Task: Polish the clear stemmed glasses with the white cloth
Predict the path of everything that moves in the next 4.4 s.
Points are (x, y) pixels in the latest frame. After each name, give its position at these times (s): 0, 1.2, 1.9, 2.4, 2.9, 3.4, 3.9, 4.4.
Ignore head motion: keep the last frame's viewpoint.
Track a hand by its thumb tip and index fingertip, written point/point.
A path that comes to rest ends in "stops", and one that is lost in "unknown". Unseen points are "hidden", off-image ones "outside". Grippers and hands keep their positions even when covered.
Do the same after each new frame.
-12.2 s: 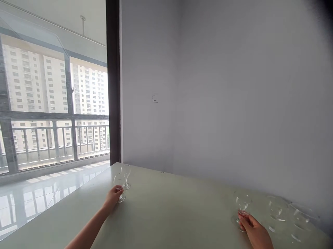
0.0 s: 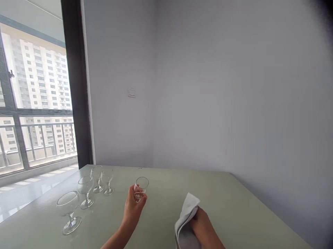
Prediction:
clear stemmed glass: (140, 190) (156, 216) (166, 218) (165, 219) (166, 229) (168, 221) (166, 217) (167, 216)
white cloth: (186, 221) (167, 218) (174, 228) (175, 227) (174, 230) (176, 224) stops
left hand: (144, 193)/(140, 188) (157, 223)/(158, 205) (160, 224)/(168, 208) (163, 226)/(164, 218) (165, 230)/(163, 245) (166, 231)/(162, 235) (163, 228)/(161, 226) (159, 223)/(161, 217)
right hand: (183, 213)/(189, 217) (166, 231)/(159, 212) (171, 222)/(167, 226) (171, 227)/(168, 226) (180, 244)/(174, 230) (178, 233)/(173, 224) (175, 225)/(170, 219) (176, 215)/(169, 218)

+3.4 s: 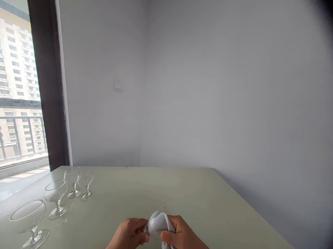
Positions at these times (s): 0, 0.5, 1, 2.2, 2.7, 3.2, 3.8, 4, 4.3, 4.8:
clear stemmed glass: (152, 225) (151, 222) (152, 220) (155, 229) (165, 234) (151, 213) (152, 213) (151, 214) (143, 221) (133, 211)
white cloth: (162, 226) (161, 226) (162, 226) (156, 216) (166, 222) (163, 208) (152, 219) (148, 229) (148, 248) (160, 220)
left hand: (151, 234)/(146, 239) (148, 231)/(145, 229) (144, 226)/(146, 220) (154, 240)/(147, 246) unknown
right hand: (163, 236)/(159, 226) (160, 227)/(155, 221) (161, 216)/(154, 220) (145, 244)/(141, 222) (173, 202)/(171, 215) (159, 225)/(155, 210) (155, 223)/(147, 217) (155, 224)/(144, 223) (153, 228)/outside (160, 228)/(152, 220)

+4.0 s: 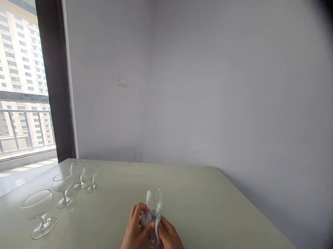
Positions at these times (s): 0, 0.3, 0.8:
clear stemmed glass: (154, 210) (146, 217) (137, 205)
white cloth: (151, 224) (150, 244) (163, 216)
left hand: (154, 219)/(150, 214) (152, 227)/(152, 208) (147, 206)/(139, 199)
right hand: (158, 220)/(147, 219) (156, 224)/(149, 247) (163, 224)/(155, 216)

